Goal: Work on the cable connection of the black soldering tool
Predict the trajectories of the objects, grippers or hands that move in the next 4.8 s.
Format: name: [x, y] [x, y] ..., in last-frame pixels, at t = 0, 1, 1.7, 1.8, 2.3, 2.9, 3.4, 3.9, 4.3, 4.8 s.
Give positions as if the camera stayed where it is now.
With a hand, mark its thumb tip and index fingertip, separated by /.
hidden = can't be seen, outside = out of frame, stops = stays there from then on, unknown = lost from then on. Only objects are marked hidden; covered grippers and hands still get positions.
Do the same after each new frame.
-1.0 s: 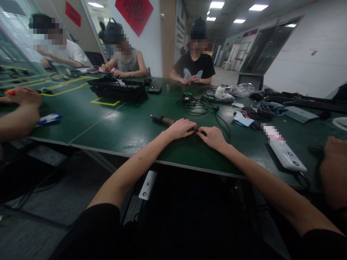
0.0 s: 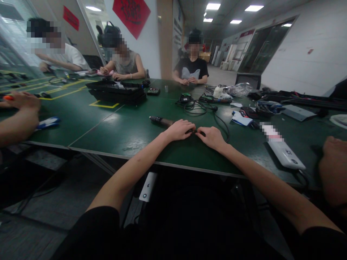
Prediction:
black corded soldering tool: [167, 123] [167, 123] [167, 123] [167, 123] [167, 123] [168, 122] [167, 123] [167, 123] [164, 122] [127, 118]
left hand: [193, 133]/[194, 130] [193, 133]/[194, 130] [192, 133]/[194, 130] [192, 132]/[194, 130] [192, 133]/[193, 131] [193, 132]/[193, 130] [193, 133]/[194, 130] [193, 133]/[193, 130] [191, 129]/[190, 128] [153, 116]/[153, 116]
right hand: [197, 133]/[199, 134] [197, 133]/[199, 134] [197, 133]/[199, 134] [197, 133]/[199, 134] [197, 133]/[199, 134] [197, 133]/[199, 134] [197, 133]/[199, 134] [197, 133]/[199, 134] [196, 132]/[196, 131] [203, 130]/[200, 123]

